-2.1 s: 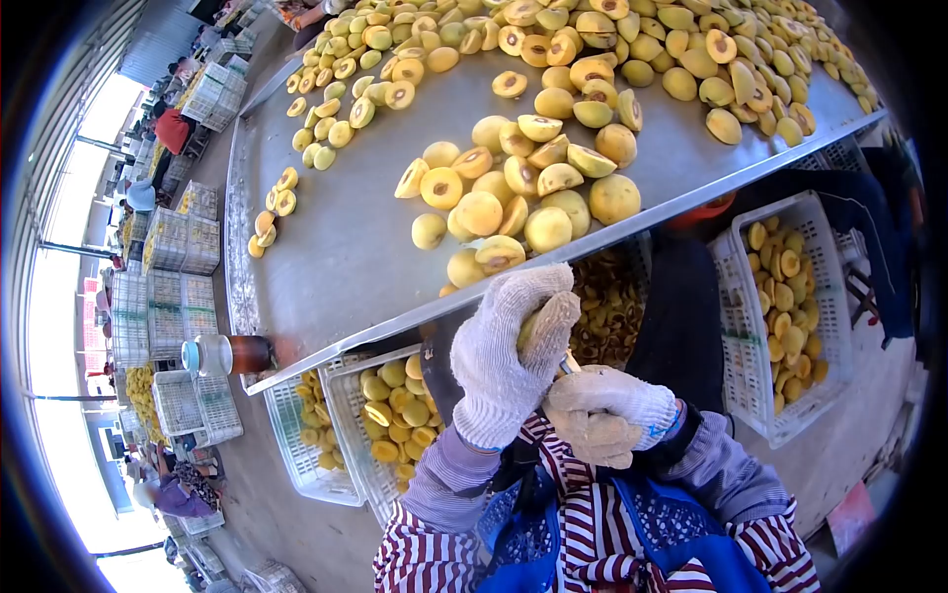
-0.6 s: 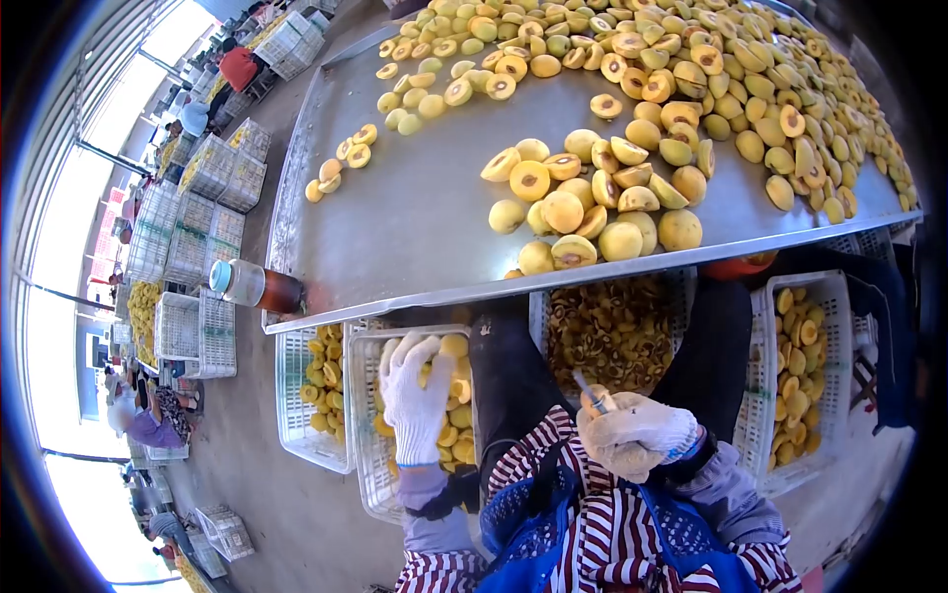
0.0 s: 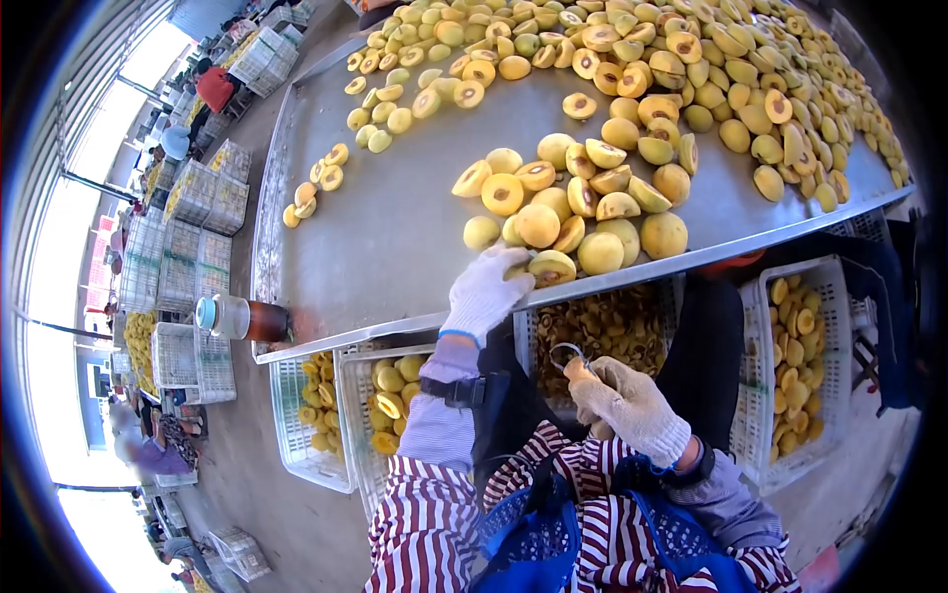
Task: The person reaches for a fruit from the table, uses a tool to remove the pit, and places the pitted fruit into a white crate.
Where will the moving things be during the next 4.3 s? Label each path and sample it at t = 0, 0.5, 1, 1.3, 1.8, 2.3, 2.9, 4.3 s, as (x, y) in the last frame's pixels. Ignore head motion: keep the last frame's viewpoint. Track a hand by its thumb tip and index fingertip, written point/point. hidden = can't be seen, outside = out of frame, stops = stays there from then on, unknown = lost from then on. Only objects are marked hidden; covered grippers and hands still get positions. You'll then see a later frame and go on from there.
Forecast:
wooden-handled loop pitting tool: (576, 369) (591, 349) (589, 353) (589, 374) (604, 375) (613, 380) (609, 383) (639, 403)
yellow peach half: (514, 270) (495, 254) (566, 331) (577, 345) (594, 354) (570, 350) (590, 362) (647, 370)
left hand: (527, 277)/(520, 254) (468, 225)/(493, 230) (537, 281)/(587, 291) (544, 296)/(594, 296) (583, 320)/(616, 307) (569, 353)/(577, 312) (586, 386)/(577, 317) (656, 376)/(659, 341)
right hand: (576, 385)/(581, 391) (580, 375)/(585, 359) (574, 380)/(593, 369) (576, 404)/(588, 386) (592, 402)/(603, 390) (594, 408)/(600, 389) (596, 416)/(595, 403) (639, 415)/(648, 470)

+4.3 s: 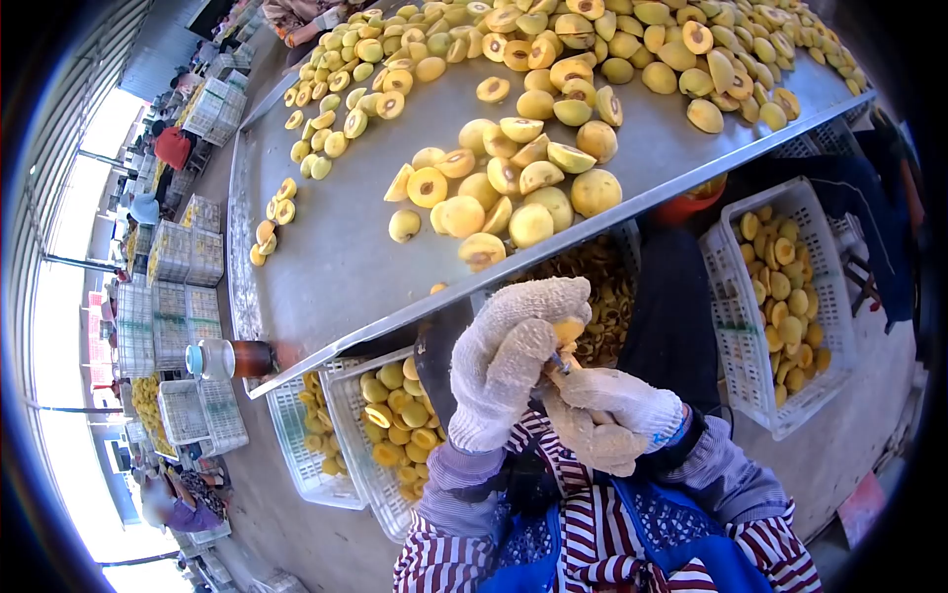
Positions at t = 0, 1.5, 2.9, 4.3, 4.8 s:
wooden-handled loop pitting tool: (561, 365) (541, 345) (574, 397) (581, 388) (588, 399)
greenish-yellow peach half: (481, 251) (488, 243) (567, 374) (553, 380) (580, 373)
left hand: (545, 330)/(562, 295) (491, 247)/(471, 243) (510, 369)/(549, 306) (503, 379)/(523, 331) (555, 396)/(554, 331)
right hand: (562, 378)/(589, 436) (531, 369)/(528, 372) (553, 434)/(552, 421) (564, 424)/(567, 373) (567, 435)/(562, 439)

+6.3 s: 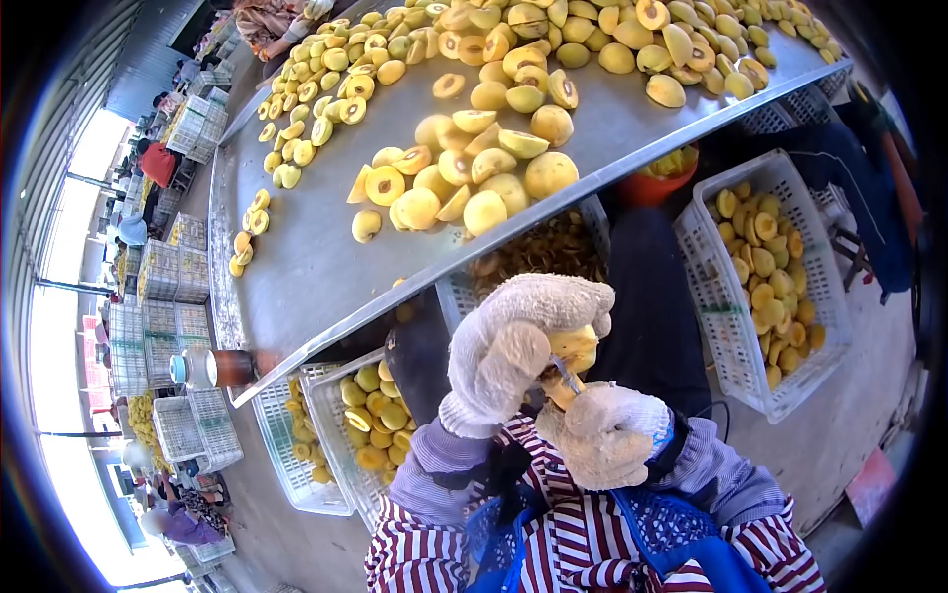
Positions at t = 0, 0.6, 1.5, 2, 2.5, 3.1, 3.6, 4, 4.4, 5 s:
wooden-handled loop pitting tool: (566, 382) (568, 366) (532, 288) (518, 298) (509, 303) (486, 348) (459, 397) (427, 416) (457, 415) (480, 389)
greenish-yellow peach half: (572, 345) (455, 319) hidden hidden hidden hidden hidden hidden hidden hidden
yellow peach half: (358, 185) (358, 185) hidden hidden (346, 275) (404, 395) (343, 416) (355, 419) (386, 434) (431, 375)
yellow peach half: (385, 185) (385, 185) (384, 184) (370, 272) (370, 282) stops
small yellow peach half: (366, 225) (366, 225) (352, 275) (346, 298) stops
pale yellow peach half: (388, 157) (388, 157) (387, 209) (387, 234) stops
orange peach half with red center: (413, 159) (413, 159) (410, 158) (395, 197) stops
left hand: (529, 351)/(583, 301) (380, 305)/(444, 265) (395, 152)/(381, 138) (361, 231)/(360, 220) (357, 276)/(337, 267) (428, 383)/(416, 331) (342, 391)/(340, 360) (328, 407)/(345, 371) (355, 422)/(371, 373) (404, 381)/(416, 332)
right hand: (577, 407)/(594, 438) (566, 384)/(562, 408) (528, 313)/(551, 329) (516, 326)/(535, 334) (510, 330)/(530, 340) (483, 378)/(492, 373) (448, 419)/(449, 408) (417, 448)/(433, 429) (443, 448)/(453, 429) (460, 422)/(463, 413)

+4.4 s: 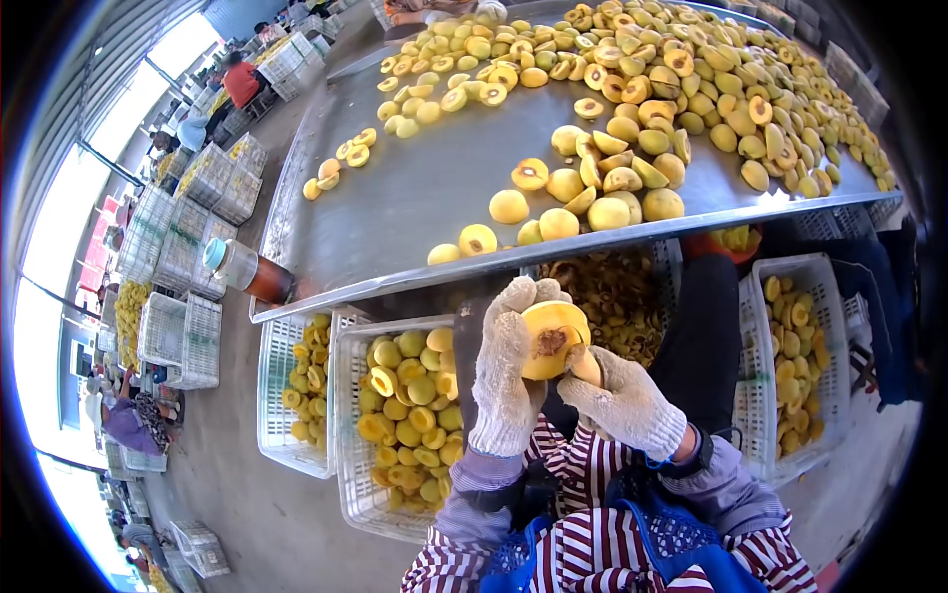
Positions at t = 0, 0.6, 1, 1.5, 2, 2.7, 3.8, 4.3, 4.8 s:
wooden-handled loop pitting tool: (581, 360) (610, 340) (633, 324) (654, 317) (661, 317) (608, 325) (626, 325) (628, 320) (620, 330)
yellow peach half: (550, 339) (616, 291) (647, 276) (682, 261) (524, 293) hidden hidden hidden hidden
yellow peach half: (477, 240) (477, 240) (477, 240) (477, 240) (477, 240) (516, 226) (632, 281) (618, 290) (622, 288)
left hand: (506, 325)/(523, 290) (587, 290)/(589, 262) (626, 277)/(630, 260) (656, 261)/(665, 259) (492, 261)/(502, 258) (519, 205)/(522, 202) (630, 253)/(628, 252) (626, 267)/(622, 258) (616, 254)/(616, 248)
right hand: (559, 390)/(564, 378) (593, 361)/(582, 362) (617, 340)/(625, 372) (654, 329)/(684, 359) (657, 329)/(658, 344) (598, 338)/(595, 344) (616, 345)/(612, 365) (609, 334)/(603, 336) (609, 342)/(600, 345)

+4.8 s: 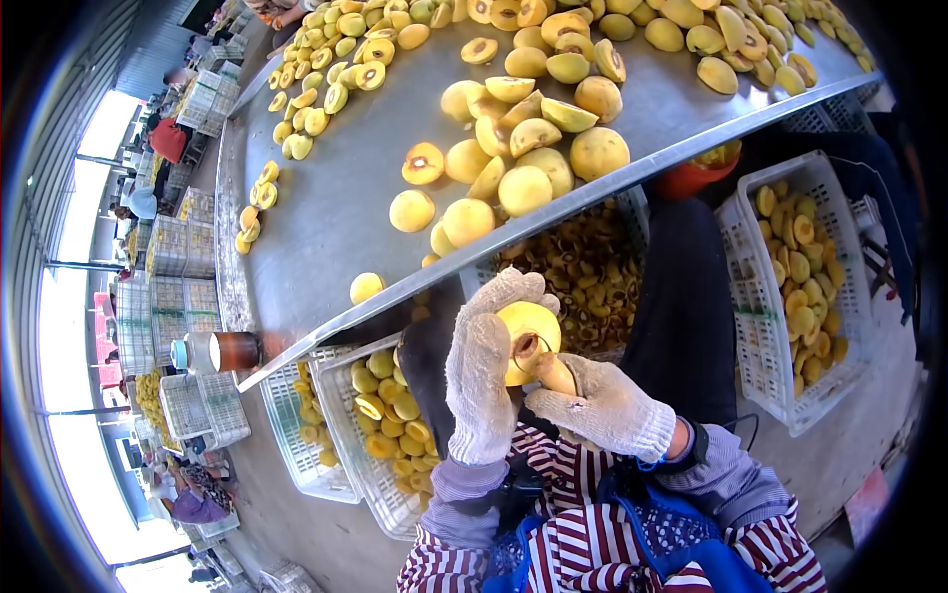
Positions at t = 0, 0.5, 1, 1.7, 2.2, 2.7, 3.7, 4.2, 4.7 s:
wooden-handled loop pitting tool: (548, 369) (558, 363) (575, 366) (574, 387) (566, 352) (514, 378) (532, 373) (548, 392) (566, 409)
yellow peach half: (526, 338) (544, 318) (553, 336) (559, 325) (357, 401) hidden hidden hidden hidden
small yellow peach half: (366, 288) (366, 288) (366, 288) (366, 288) (366, 288) (362, 289) (508, 346) (543, 357) (515, 392)
left hand: (483, 327)/(510, 279) (535, 327)/(533, 288) (580, 325)/(575, 284) (506, 269)/(580, 270) (334, 385)/(334, 379) (346, 294)/(335, 288) (435, 329)/(499, 298) (512, 320)/(545, 309) (560, 357)/(566, 329)
right hand: (527, 400)/(530, 385) (537, 392)/(551, 418) (570, 386)/(602, 411) (581, 397)/(562, 430) (567, 383)/(578, 410) (504, 409)/(528, 426) (508, 403)/(513, 387) (525, 426)/(541, 444) (567, 429)/(553, 448)

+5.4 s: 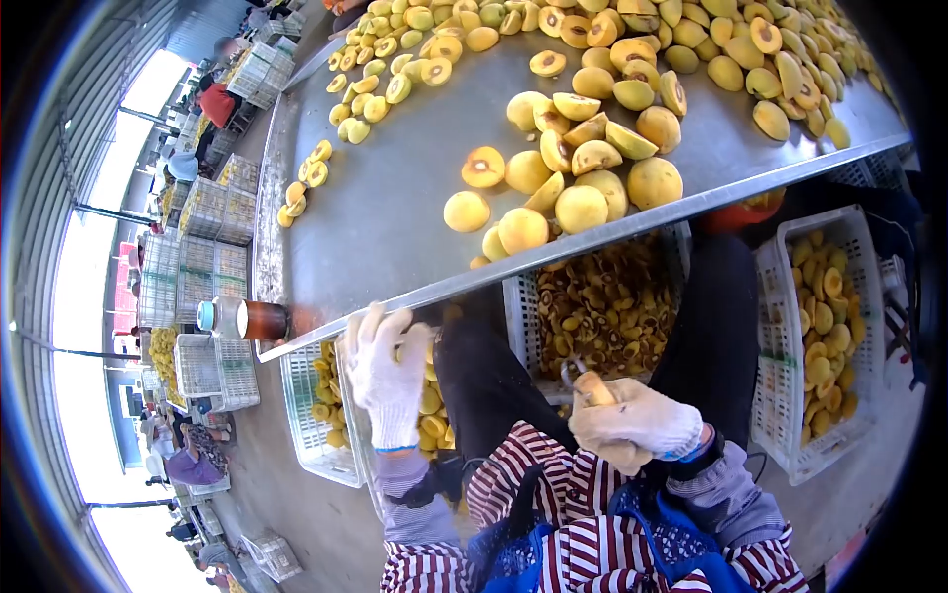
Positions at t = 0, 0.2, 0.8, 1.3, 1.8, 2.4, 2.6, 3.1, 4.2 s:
wooden-handled loop pitting tool: (587, 384) (583, 381) (600, 359) (603, 361) (598, 372) (598, 370) (596, 373) (610, 380) (620, 414)
orange-yellow peach half: (523, 230) (524, 229) (499, 249) (563, 345) (590, 336) (572, 350) (573, 352) (592, 345) (493, 365)
left hand: (413, 333)/(406, 315) (524, 249)/(521, 218) (453, 221)/(490, 201) (530, 314)/(576, 289) (578, 316)/(584, 289) (548, 321)/(572, 291) (550, 325)/(571, 294) (611, 364)/(598, 301) (446, 330)/(491, 313)
right hand: (571, 425)/(586, 431) (564, 414)/(573, 412) (574, 387)/(571, 389) (576, 386)/(582, 367) (580, 393)/(595, 360) (573, 395)/(592, 379) (571, 396)/(585, 381) (587, 412)/(589, 427) (619, 452)/(597, 456)

